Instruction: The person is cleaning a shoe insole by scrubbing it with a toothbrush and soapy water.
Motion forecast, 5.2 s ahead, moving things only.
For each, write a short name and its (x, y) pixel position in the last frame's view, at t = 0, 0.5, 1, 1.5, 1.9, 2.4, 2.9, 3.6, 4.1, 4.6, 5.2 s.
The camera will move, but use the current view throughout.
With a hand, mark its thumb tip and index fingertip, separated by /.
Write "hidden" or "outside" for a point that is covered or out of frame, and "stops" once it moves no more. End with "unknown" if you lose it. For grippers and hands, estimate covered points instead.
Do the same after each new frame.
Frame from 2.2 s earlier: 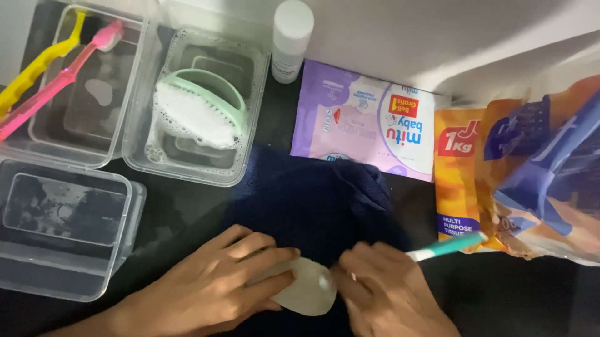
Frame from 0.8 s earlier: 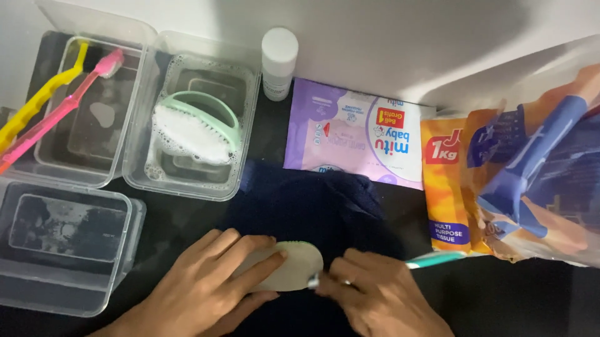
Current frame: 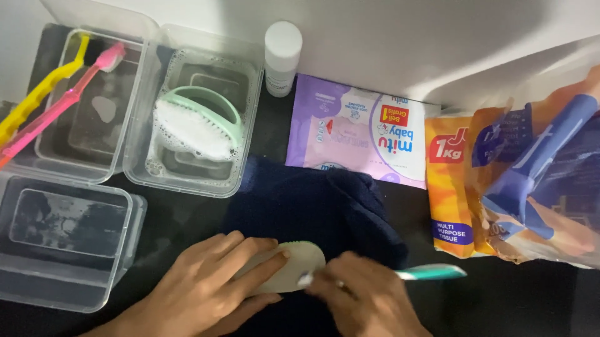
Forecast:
teal and white toothbrush: (396, 275) (398, 282) (414, 289) (415, 277) (386, 296) (430, 277) (404, 283) (431, 287) (404, 283) (356, 287) (385, 268)
beige shoe insole: (270, 271) (270, 271) (268, 269) (269, 272) (270, 273) (274, 271) (269, 292) (270, 294) (277, 274) (288, 274) (283, 276)
left hand: (282, 291)/(285, 255) (281, 292)/(286, 254) (281, 295)/(286, 256) (281, 296)/(285, 254) (280, 295)/(288, 254) (288, 296)/(285, 245) (282, 285)/(284, 250) (283, 294)/(286, 252) (255, 271)/(276, 215) (271, 292)/(293, 240) (272, 313)/(292, 239)
right hand: (315, 280)/(312, 279) (320, 275)/(314, 275) (324, 280)/(312, 283) (323, 283)/(310, 279) (305, 292)/(300, 292) (343, 274)/(327, 266) (314, 289)/(313, 289) (339, 260)/(337, 253) (324, 275)/(336, 275) (282, 298)/(281, 300) (317, 253)/(305, 251)

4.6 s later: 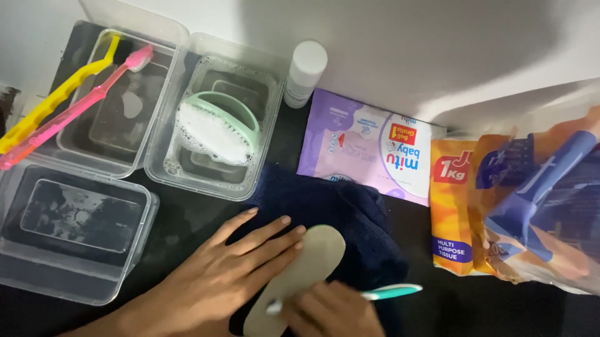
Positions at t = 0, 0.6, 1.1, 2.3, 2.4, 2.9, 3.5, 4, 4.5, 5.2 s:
teal and white toothbrush: (360, 297) (390, 280) (340, 297) (341, 301) (397, 283) (432, 288) (347, 317) (399, 288) (424, 281) (359, 313)
left hand: (276, 296)/(302, 246) (276, 317)/(302, 245) (271, 296)/(301, 247) (277, 319)/(302, 249) outside/(302, 248) outside/(302, 248) outside/(302, 253) outside/(302, 257) outside/(304, 257) (271, 336)/(302, 258)
right hand: (287, 302)/(285, 305) (324, 261)/(312, 258) (300, 288)/(291, 275) (347, 256)/(341, 243) (348, 253)/(343, 241) (350, 278)/(345, 274) (346, 278)/(340, 271) (333, 289)/(325, 285) (338, 272)/(337, 275) (285, 313)/(301, 335)

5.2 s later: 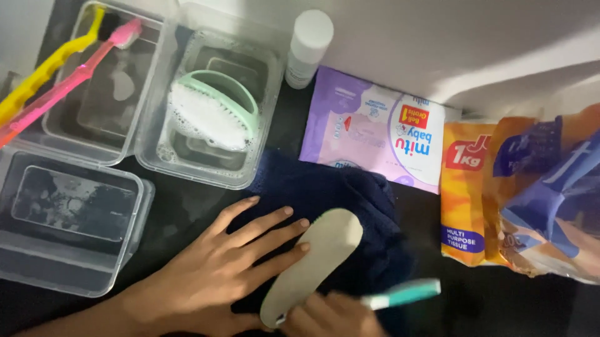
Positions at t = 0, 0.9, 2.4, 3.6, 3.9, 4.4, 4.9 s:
teal and white toothbrush: (367, 302) (436, 271) (352, 286) (358, 285) (347, 299) (329, 318) (314, 333)
left hand: (278, 325)/(309, 247) (280, 331)/(308, 247) outside/(303, 247) (280, 334)/(305, 229) (280, 334)/(306, 230) (276, 334)/(304, 232) (284, 335)/(304, 233)
right hand: (291, 302)/(308, 323) (356, 253)/(355, 255) (287, 299)/(281, 301) (327, 253)/(325, 241) (302, 261)/(315, 249) (293, 282)/(299, 270) (284, 295)/(288, 291)

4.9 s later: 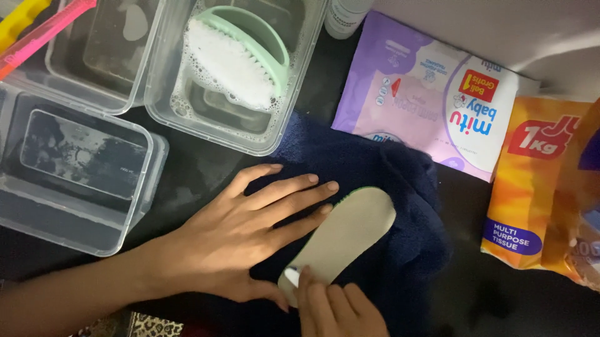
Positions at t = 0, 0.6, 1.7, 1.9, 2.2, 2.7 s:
teal and white toothbrush: (328, 316) (342, 327) (348, 315) (338, 322) (358, 321) (451, 283)
left hand: (296, 316)/(328, 211) (293, 317)/(329, 209) (292, 315)/(331, 213) (303, 319)/(333, 212) (301, 318)/(349, 237) (300, 336)/(349, 238)
right hand: (299, 273)/(303, 269) (315, 301)/(319, 299) (320, 282)/(318, 263) (307, 299)/(309, 280) (315, 299)/(310, 290) (413, 254)/(396, 222)

